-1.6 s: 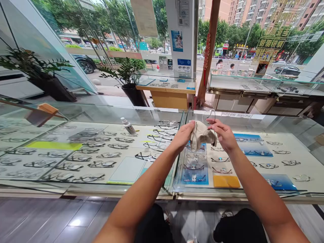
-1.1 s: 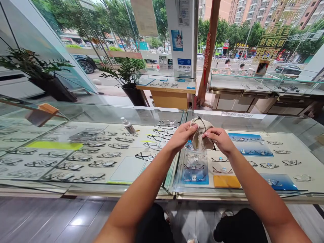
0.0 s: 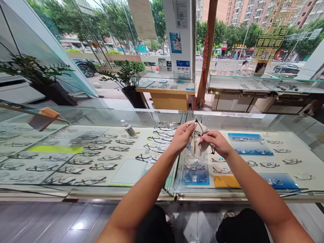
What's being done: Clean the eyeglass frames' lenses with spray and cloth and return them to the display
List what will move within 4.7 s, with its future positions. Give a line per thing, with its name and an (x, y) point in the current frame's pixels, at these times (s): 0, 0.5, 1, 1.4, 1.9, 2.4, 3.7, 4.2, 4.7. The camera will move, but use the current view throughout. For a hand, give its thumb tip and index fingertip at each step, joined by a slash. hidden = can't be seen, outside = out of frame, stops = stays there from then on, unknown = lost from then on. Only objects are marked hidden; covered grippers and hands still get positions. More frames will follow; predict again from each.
black half-rim eyeglasses: (201, 136) (201, 137) (215, 129) (221, 120) (210, 92) (208, 101) (209, 82) (207, 85) (205, 83)
beige cleaning cloth: (196, 138) (195, 139) (189, 131) (182, 127) (169, 95) (184, 106) (168, 91) stops
left hand: (197, 123)/(197, 131) (194, 121)/(194, 131) (184, 118)/(183, 122) (187, 118)/(186, 117) (201, 100)/(192, 77) (215, 119)/(207, 79) (197, 91)/(181, 68) (196, 92)/(181, 72) (194, 91)/(180, 71)
right hand: (202, 137)/(200, 142) (199, 138)/(196, 144) (218, 122)/(213, 128) (221, 114)/(218, 122) (226, 97)/(225, 115) (225, 101)/(227, 120) (228, 90)/(237, 72) (227, 90)/(233, 77) (224, 91)/(231, 78)

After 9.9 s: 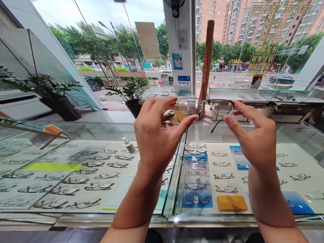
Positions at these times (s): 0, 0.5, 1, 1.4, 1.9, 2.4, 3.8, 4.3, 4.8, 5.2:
black half-rim eyeglasses: (205, 108) (205, 108) (209, 108) (210, 108) (210, 107) (210, 107) (207, 100) (211, 102) (216, 107) (215, 108)
beige cleaning cloth: (168, 116) (168, 116) (172, 116) (172, 116) (171, 116) (170, 116) hidden hidden (176, 120) (179, 117)
right hand: (224, 116)/(228, 101) (224, 116)/(229, 100) (227, 115)/(234, 97) (228, 116)/(235, 96) (230, 116)/(236, 94) (229, 116)/(236, 95) (233, 113)/(246, 88) (253, 107)/(244, 95) (255, 99)/(238, 104) (249, 100)/(236, 107)

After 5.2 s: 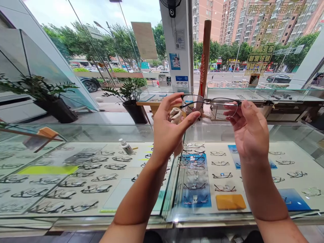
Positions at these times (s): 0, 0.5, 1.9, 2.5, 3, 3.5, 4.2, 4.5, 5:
black half-rim eyeglasses: (211, 107) (201, 105) (154, 231) (189, 179) (189, 176) (189, 178) (189, 181) (192, 181) (192, 181)
beige cleaning cloth: (175, 117) (168, 118) (175, 228) (108, 203) (112, 200) (115, 198) (114, 199) (113, 198) (112, 205)
left hand: (199, 114)/(185, 96) (196, 112)/(173, 90) (186, 162)/(192, 174) (107, 165)/(104, 175) unknown
right hand: (244, 99)/(232, 107) (232, 102)/(226, 108) (188, 186)/(184, 186) (198, 174)/(198, 176) (195, 172)/(196, 175) (196, 173)/(196, 175) (195, 174)/(195, 172) (197, 156)/(197, 156) (196, 152)/(196, 156)

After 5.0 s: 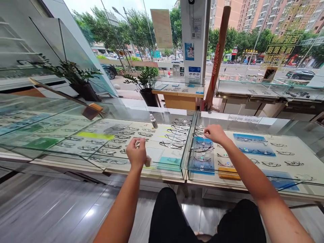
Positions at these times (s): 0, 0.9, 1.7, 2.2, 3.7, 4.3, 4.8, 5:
beige cleaning cloth: (145, 158) (202, 129) (201, 128) (201, 128) (192, 138) (192, 139) (192, 137) (194, 123)
thin rose-gold eyeglasses: (201, 132) (208, 126) stops
left hand: (143, 138)/(143, 141) (209, 130)/(207, 130) (209, 128)/(208, 129) (210, 128)/(208, 129) (208, 125)/(201, 129) (208, 124)/(200, 130) (207, 124)/(203, 128) (202, 121)/(200, 124)
right hand: (205, 133)/(205, 136) (212, 124)/(209, 124) (211, 124)/(209, 124) (211, 124)/(209, 125) (208, 129)/(203, 128) (207, 125)/(207, 128) (209, 125)/(209, 127) (210, 125)/(210, 128)

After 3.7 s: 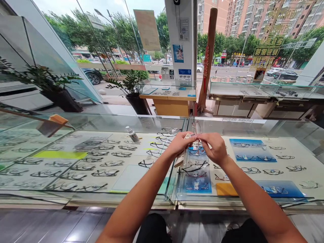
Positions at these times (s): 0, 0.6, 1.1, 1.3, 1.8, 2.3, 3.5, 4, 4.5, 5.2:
beige cleaning cloth: (180, 157) (181, 157) (180, 154) (183, 134) (177, 131) hidden hidden hidden (168, 145) (168, 145)
thin rose-gold eyeglasses: (197, 136) (199, 137) (200, 135) (200, 135) (201, 135) (204, 135) (215, 129) (215, 129) (217, 129) (218, 127)
small spray bottle: (132, 134) (132, 134) (132, 134) (132, 134) (132, 134) (132, 134) (132, 134) (132, 134) (132, 134) (136, 122)
left hand: (201, 136)/(193, 141) (200, 135)/(192, 141) (200, 135)/(195, 139) (193, 131)/(191, 133) (181, 125)/(183, 123) (199, 139)/(202, 137) (173, 133)/(174, 129) (171, 136)/(173, 131) (154, 124)/(146, 117) (145, 123)/(141, 124)
right hand: (201, 140)/(195, 139) (199, 136)/(199, 138) (202, 136)/(202, 138) (203, 136)/(204, 138) (203, 136)/(204, 139) (206, 132)/(208, 134) (218, 124)/(219, 126) (217, 123)/(218, 126) (219, 123)/(220, 124) (219, 123)/(220, 124)

